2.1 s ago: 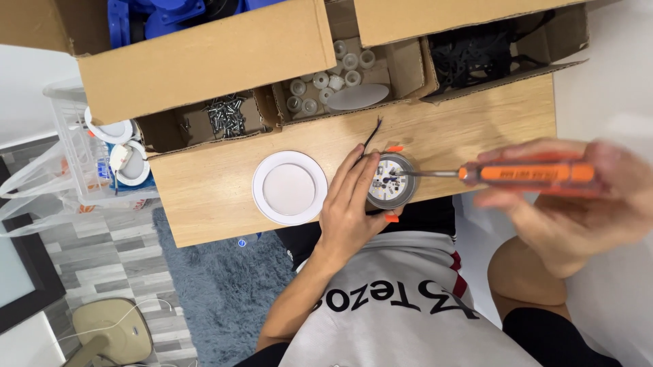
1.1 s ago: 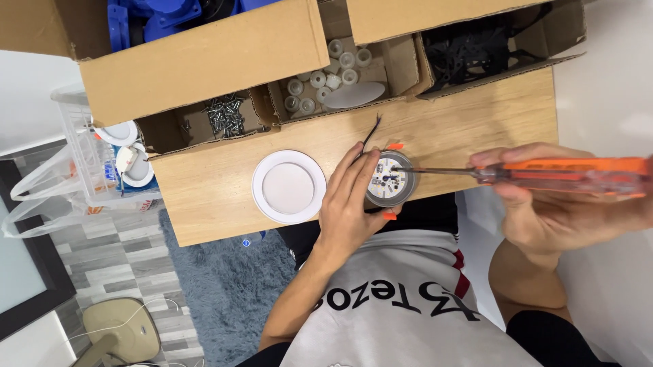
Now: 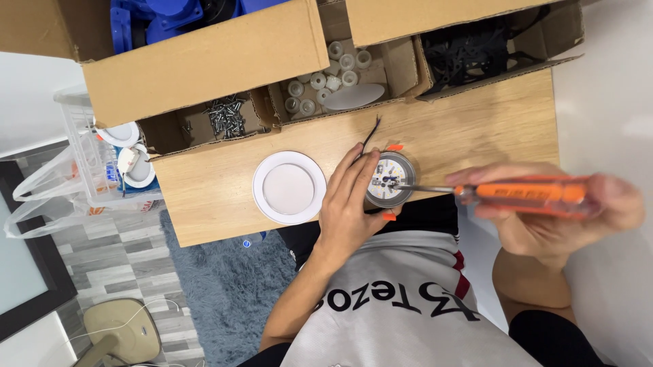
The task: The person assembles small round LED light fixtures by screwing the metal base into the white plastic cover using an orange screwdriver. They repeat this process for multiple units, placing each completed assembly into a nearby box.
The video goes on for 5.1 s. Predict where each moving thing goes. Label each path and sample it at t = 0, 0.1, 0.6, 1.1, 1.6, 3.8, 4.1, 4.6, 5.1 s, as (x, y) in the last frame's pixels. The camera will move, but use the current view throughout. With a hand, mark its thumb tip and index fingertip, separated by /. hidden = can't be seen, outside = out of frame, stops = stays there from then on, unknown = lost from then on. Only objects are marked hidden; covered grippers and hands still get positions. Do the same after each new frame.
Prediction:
orange screwdriver: (495, 192) (480, 215) (467, 210) (570, 180) (445, 188) (443, 178) (444, 176) (451, 170) (464, 176)
round metal LED base: (389, 179) (389, 180) (390, 179) (385, 192) (392, 250) (392, 176) (391, 172) (398, 168) (410, 175)
left hand: (402, 195)/(377, 155) (402, 195)/(377, 156) (396, 192)/(379, 155) (392, 210)/(376, 163) (393, 272)/(390, 209) unknown
right hand: (527, 206)/(468, 195) (563, 220)/(445, 202) (543, 210)/(449, 198) (581, 179)/outside (426, 196)/(419, 184) (413, 186)/(422, 175) (413, 182)/(418, 170) (419, 177)/(425, 166) (431, 186)/(441, 172)

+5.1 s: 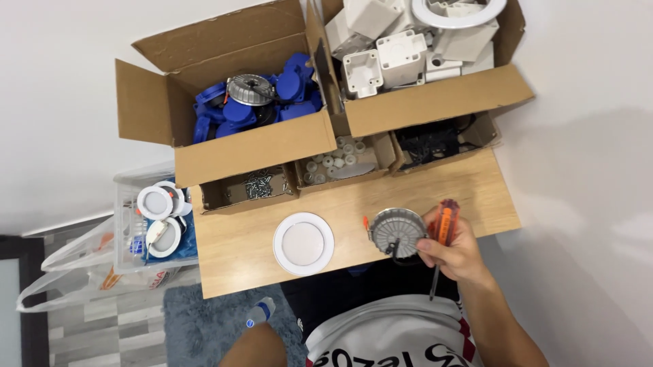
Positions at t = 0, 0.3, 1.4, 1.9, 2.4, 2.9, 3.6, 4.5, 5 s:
orange screwdriver: (443, 236) (453, 238) (429, 228) (420, 237) (415, 213) (414, 201) stops
round metal LED base: (398, 232) (404, 237) (376, 227) (337, 210) (214, 94) (215, 90) (217, 84) stops
white plastic cover ring: (303, 244) (303, 244) (303, 244) (303, 244) (303, 244) (303, 244) (333, 251) (391, 243) (394, 242)
white diffuser disc: (303, 244) (303, 244) (303, 244) (303, 244) (303, 244) (303, 244) (333, 255) (350, 179) (344, 154)
left hand: outside (325, 283)/(319, 296) (359, 238)/(342, 222) (313, 224)/(316, 201) (194, 97)/(192, 89) (291, 213)/(289, 200) (355, 274)/(344, 237) (339, 197)/(350, 180) (347, 220)/(349, 199)
right hand: (416, 242)/(422, 231) (425, 247)/(431, 234) (388, 230)/(395, 207) (394, 256)/(394, 201) (380, 224)/(375, 214) (382, 212)/(372, 211) (384, 251)/(372, 228) (423, 232)/(399, 227) (428, 232)/(402, 224)

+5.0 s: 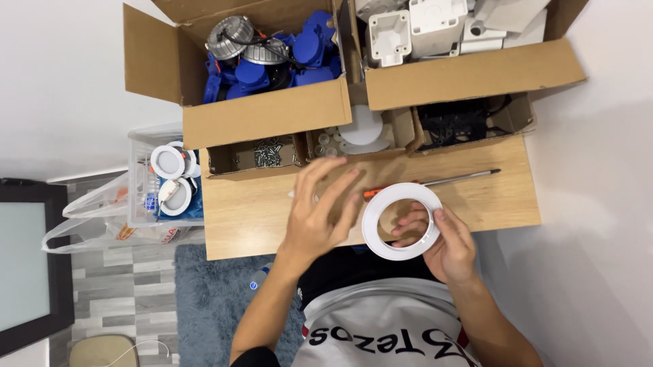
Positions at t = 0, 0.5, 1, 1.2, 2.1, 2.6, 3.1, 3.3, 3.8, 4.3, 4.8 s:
white plastic cover ring: (402, 221) (392, 227) (385, 220) (384, 228) (499, 19) hidden hidden hidden hidden hidden hidden
white round cover with diffuser: (168, 162) (168, 162) (168, 162) (168, 162) (168, 162) (168, 162) (168, 162) (168, 162) (168, 160) (149, 159) (156, 258)
left hand: (355, 194)/(359, 172) (370, 233)/(383, 231) (363, 233)/(359, 209) (357, 232)/(364, 231) (360, 226)/(359, 220) (361, 228)/(363, 217) (182, 200)/(178, 194) (150, 162)/(148, 161) (191, 161)/(153, 147) (168, 157)/(130, 144) (151, 290)/(145, 223)
right hand: (439, 215)/(413, 204) (423, 219)/(407, 212) (422, 217)/(421, 206) (420, 221)/(416, 214) (563, 10)/(560, 16) unknown

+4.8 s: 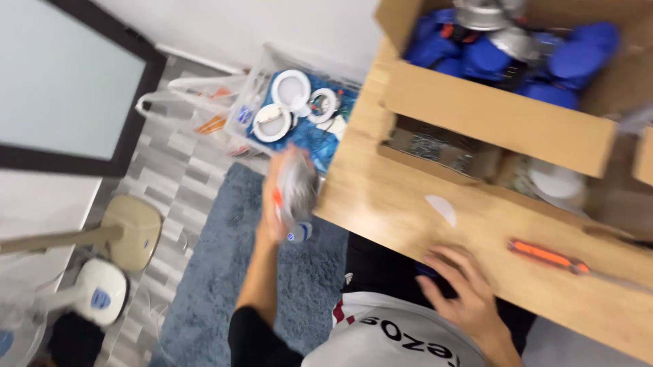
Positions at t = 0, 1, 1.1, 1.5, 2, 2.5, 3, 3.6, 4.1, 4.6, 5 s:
orange screwdriver: (584, 269) (584, 269) (584, 269) (584, 269) (584, 269) (584, 269) (584, 269) (629, 306) outside outside outside
round metal LED base: (298, 188) (552, 310) (546, 302) (529, 283) (566, 307) (553, 304) (535, 298) (528, 283) (526, 281) (523, 280) (519, 279)
white round cover with diffuser: (283, 190) (529, 302) (522, 293) (489, 266) (419, 227) (447, 227) stops
left hand: (274, 220)/(286, 151) (522, 355)/(552, 270) (521, 328)/(545, 255) (469, 277)/(503, 220) (389, 210)/(408, 186) (464, 265)/(457, 231) (545, 333)/(542, 265) (525, 308)/(526, 256) (525, 304)/(527, 256) (521, 304)/(523, 254) (517, 306)/(520, 254)
right hand: (422, 276)/(425, 259) (537, 324)/(544, 276) (535, 309)/(543, 266) (528, 296)/(532, 254) (609, 329)/(575, 282) (602, 299)/(561, 279) (593, 295)/(566, 278) (626, 303)/(642, 298) outside outside outside

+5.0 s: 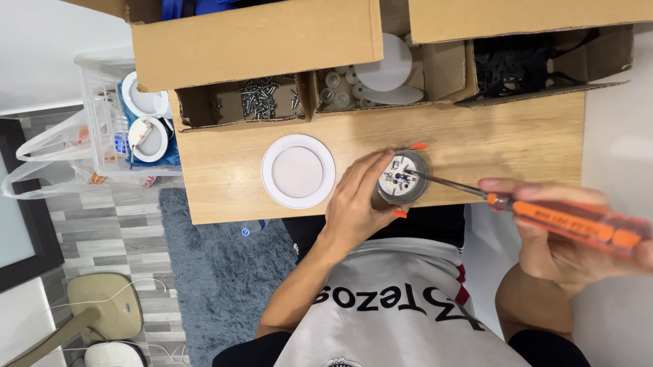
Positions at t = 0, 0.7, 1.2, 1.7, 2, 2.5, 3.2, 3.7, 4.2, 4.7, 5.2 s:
orange screwdriver: (520, 208) (537, 168) (521, 199) (530, 196) (527, 203) (515, 209) (505, 221) (530, 220) (513, 198) (491, 212) (483, 211)
right hand: (557, 217)/(588, 232) (536, 169)/outside (513, 198)/(629, 224) (526, 197)/outside (517, 214)/(571, 194) (629, 221)/(508, 200) (607, 228)/(492, 239) (515, 225)/(621, 244) (518, 204)/(645, 212) (589, 228)/(477, 204) (574, 228)/(476, 232)

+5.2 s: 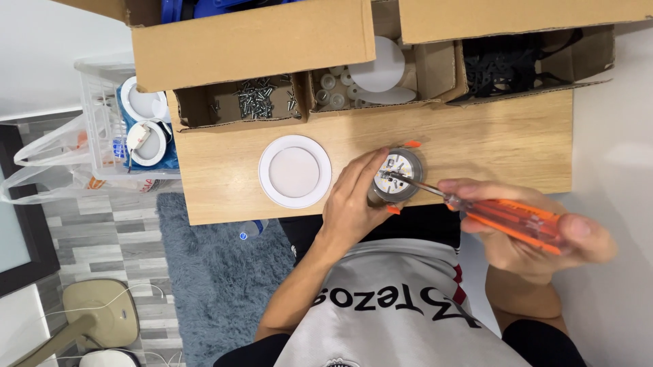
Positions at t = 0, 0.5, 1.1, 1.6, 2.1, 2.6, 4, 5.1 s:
orange screwdriver: (473, 208) (506, 200) (502, 195) (505, 203) (538, 196) (492, 204) (461, 209) (457, 210)
round metal LED base: (396, 174) (396, 176) (395, 176) (394, 175) (392, 176) (398, 200) (413, 198) (401, 192)
left hand: (403, 194)/(384, 154) (405, 196)/(384, 154) (402, 197)/(383, 154) (401, 196)/(383, 155) (399, 195)/(383, 155) (399, 222)/(389, 176) (375, 215)/(384, 181) (373, 205)/(379, 162)
right hand: (560, 223)/(467, 230) (502, 204)/(643, 227) (496, 204)/(630, 216) (504, 212)/(636, 221) (570, 202)/(631, 186) (469, 203)/(468, 170) (473, 188)/(443, 178) (457, 199)/(435, 180)

